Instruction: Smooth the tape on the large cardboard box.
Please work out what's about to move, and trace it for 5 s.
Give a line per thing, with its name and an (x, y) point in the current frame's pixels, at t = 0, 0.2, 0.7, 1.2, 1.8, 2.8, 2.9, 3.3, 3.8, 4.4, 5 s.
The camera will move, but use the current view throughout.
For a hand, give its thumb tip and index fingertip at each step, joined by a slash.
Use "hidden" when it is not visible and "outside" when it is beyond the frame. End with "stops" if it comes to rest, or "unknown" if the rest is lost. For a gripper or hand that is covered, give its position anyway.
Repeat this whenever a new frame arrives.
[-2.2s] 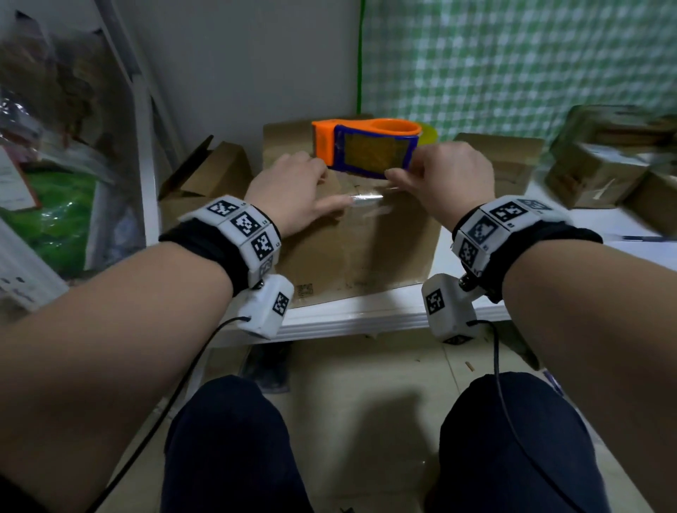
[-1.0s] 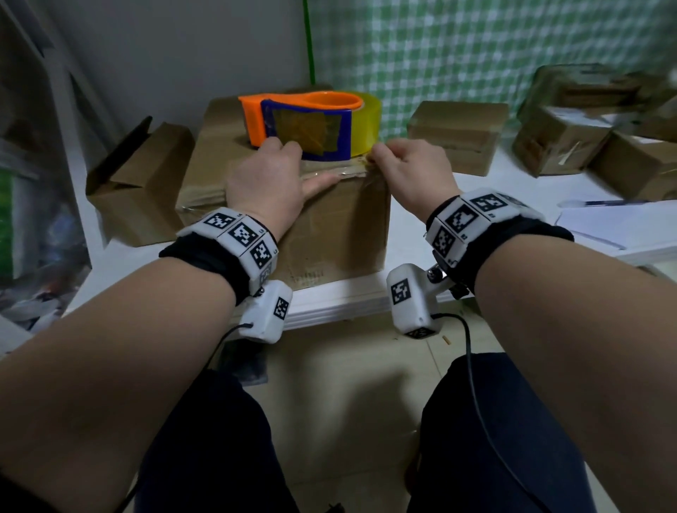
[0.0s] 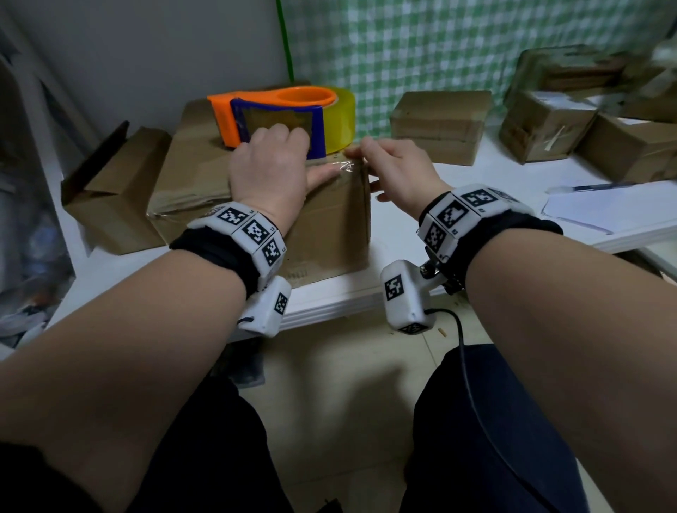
left hand: (341, 169)/(294, 156) (342, 184)/(296, 158) (360, 165)/(303, 159) (343, 187)/(307, 167) (287, 175)/(290, 173) (184, 207)/(170, 184) (182, 209)/(169, 184) (213, 199)/(174, 175) (206, 205)/(186, 173) (187, 216)/(189, 176) (206, 206)/(209, 163)
right hand: (360, 135)/(339, 154) (361, 139)/(342, 153) (366, 138)/(342, 152) (350, 156)/(343, 151) (327, 174)/(303, 152) (358, 173)/(334, 161) (351, 168)/(332, 156) (346, 172)/(336, 156) (326, 174)/(348, 159) (362, 159)/(347, 143) (302, 135)/(318, 94)

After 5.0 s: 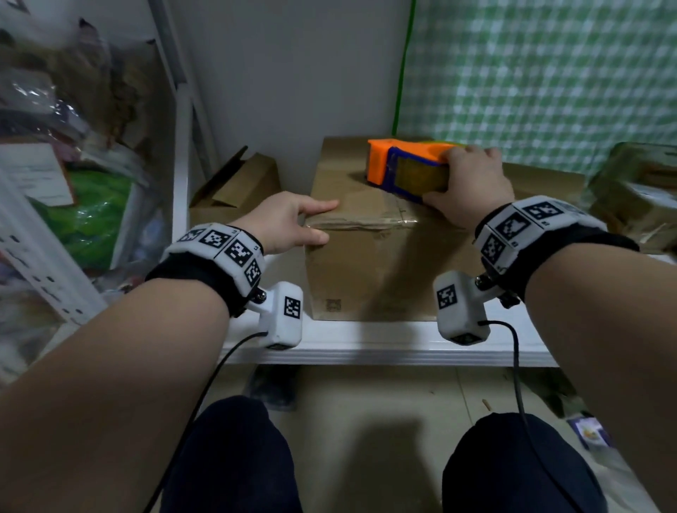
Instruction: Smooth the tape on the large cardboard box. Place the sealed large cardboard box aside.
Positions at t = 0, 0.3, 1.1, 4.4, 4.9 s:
large cardboard box: (389, 235) (426, 231) (433, 224) (433, 184) (433, 184)
orange and blue tape dispenser with tape roll: (421, 170) (408, 150) (296, 266) hidden hidden
left hand: (330, 237)/(338, 200) (372, 227)/(374, 195) (314, 260)/(294, 270) unknown
right hand: (424, 191)/(445, 158) (410, 171)/(433, 143) (390, 207)/(403, 188) unknown

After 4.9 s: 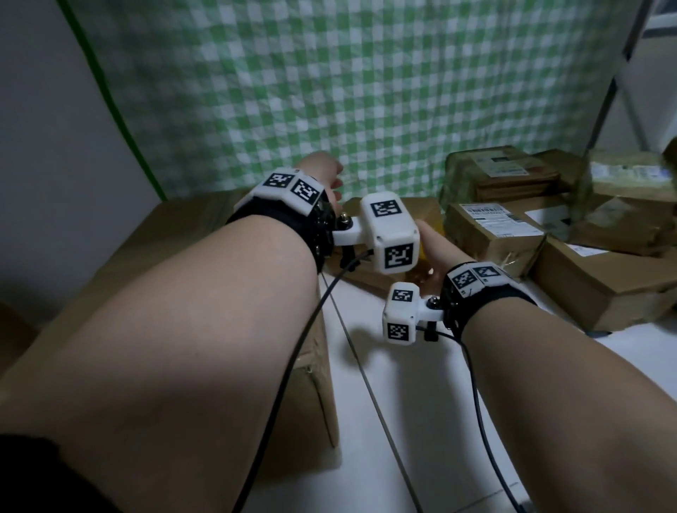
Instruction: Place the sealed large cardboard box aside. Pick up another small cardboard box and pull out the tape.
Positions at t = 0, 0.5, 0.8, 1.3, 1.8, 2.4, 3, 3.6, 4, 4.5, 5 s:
large cardboard box: (190, 296) (190, 296) (190, 296) (333, 323) (313, 338) (184, 416) stops
orange and blue tape dispenser with tape roll: hidden hidden outside outside outside outside (130, 455) (169, 440) (4, 385) outside outside
small closed cardboard box: hidden (309, 148) (224, 202) (354, 173) stops
left hand: (342, 167)/(340, 171) (150, 168)/(158, 175) (61, 317)/(49, 337) (233, 340)/(234, 277) outside outside outside outside outside outside/(1, 462) outside

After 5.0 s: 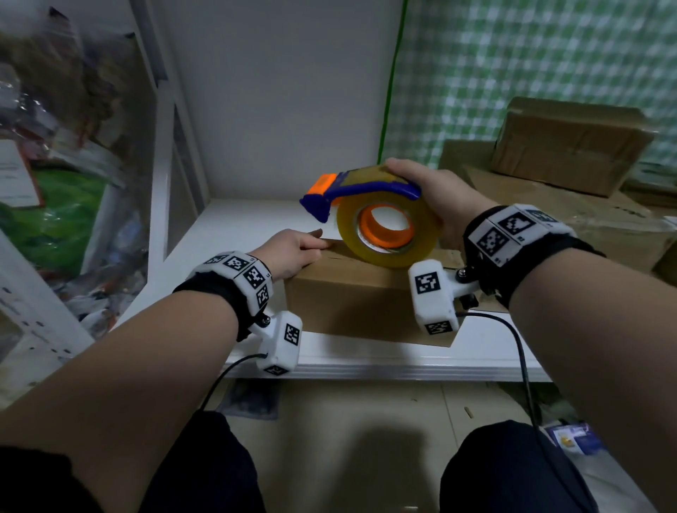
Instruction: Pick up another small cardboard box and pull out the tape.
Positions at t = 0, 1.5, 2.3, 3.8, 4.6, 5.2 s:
orange and blue tape dispenser with tape roll: (381, 217) (405, 225) (406, 224) (401, 222) (378, 223) (361, 226)
left hand: (320, 253)/(332, 241) (353, 223)/(353, 231) (343, 222)/(354, 229) (317, 212)/(330, 206) (293, 224)/(302, 220) (275, 231)/(279, 226)
right hand: (383, 164)/(385, 190) (417, 168)/(405, 199) (420, 168)/(408, 198) (416, 166)/(403, 197) (365, 167)/(371, 204) (333, 183)/(353, 209)

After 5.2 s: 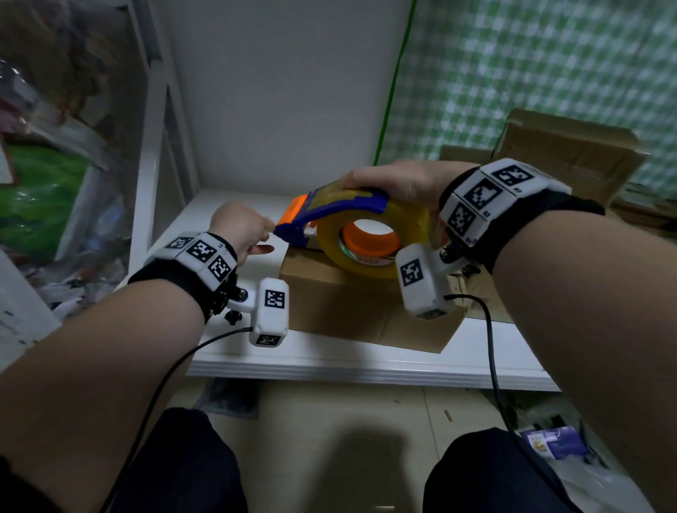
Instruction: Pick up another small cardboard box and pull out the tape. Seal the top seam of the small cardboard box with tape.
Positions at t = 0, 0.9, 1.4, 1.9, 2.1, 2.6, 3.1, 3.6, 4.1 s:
orange and blue tape dispenser with tape roll: (363, 228) (406, 240) (382, 238) (358, 247) (360, 248) (368, 248) (367, 252) (369, 251) (386, 241)
left hand: (271, 227)/(274, 222) (268, 227)/(270, 235) (263, 231)/(263, 238) (276, 255)/(280, 265) (280, 255)/(284, 268) (264, 261)/(267, 270) (277, 241)/(314, 261) (331, 284)/(305, 225) (351, 287)/(327, 255)
right hand: (338, 182)/(356, 210) (378, 189)/(396, 213) (366, 186)/(380, 206) (355, 204)/(375, 194) (351, 208)/(371, 198) (346, 207)/(374, 201) (341, 209)/(372, 210) (316, 222)/(372, 202) (402, 206)/(356, 192)

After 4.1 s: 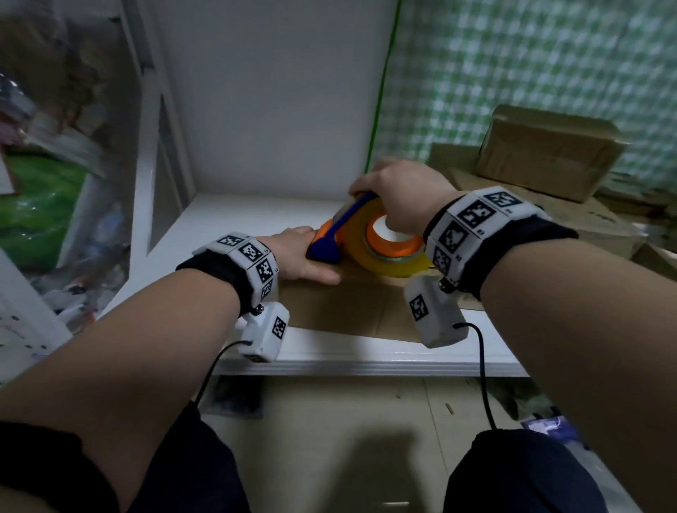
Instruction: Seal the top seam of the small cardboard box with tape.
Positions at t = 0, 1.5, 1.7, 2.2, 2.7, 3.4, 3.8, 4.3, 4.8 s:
orange and blue tape dispenser with tape roll: (379, 235) (449, 241) (401, 233) (425, 241) (439, 261) (421, 271) (414, 279) (406, 285) (456, 318)
long narrow cardboard box: (360, 294) (361, 296) (321, 287) (314, 281) (311, 276) (297, 266) (300, 259) (304, 255) (314, 256)
left hand: (346, 281)/(323, 251) (376, 297)/(372, 257) (328, 295)/(324, 258) (311, 293)/(326, 250) (297, 283)/(323, 242) (389, 294)/(370, 237) (372, 295)/(366, 259) (352, 294)/(357, 268) (353, 298)/(372, 236)
right hand: (392, 201)/(348, 189) (458, 204)/(421, 192) (423, 190)/(387, 179) (451, 213)/(414, 187) (458, 234)/(429, 207) (443, 271)/(422, 218) (412, 295)/(417, 273) (410, 259)/(397, 281) (444, 281)/(449, 303)

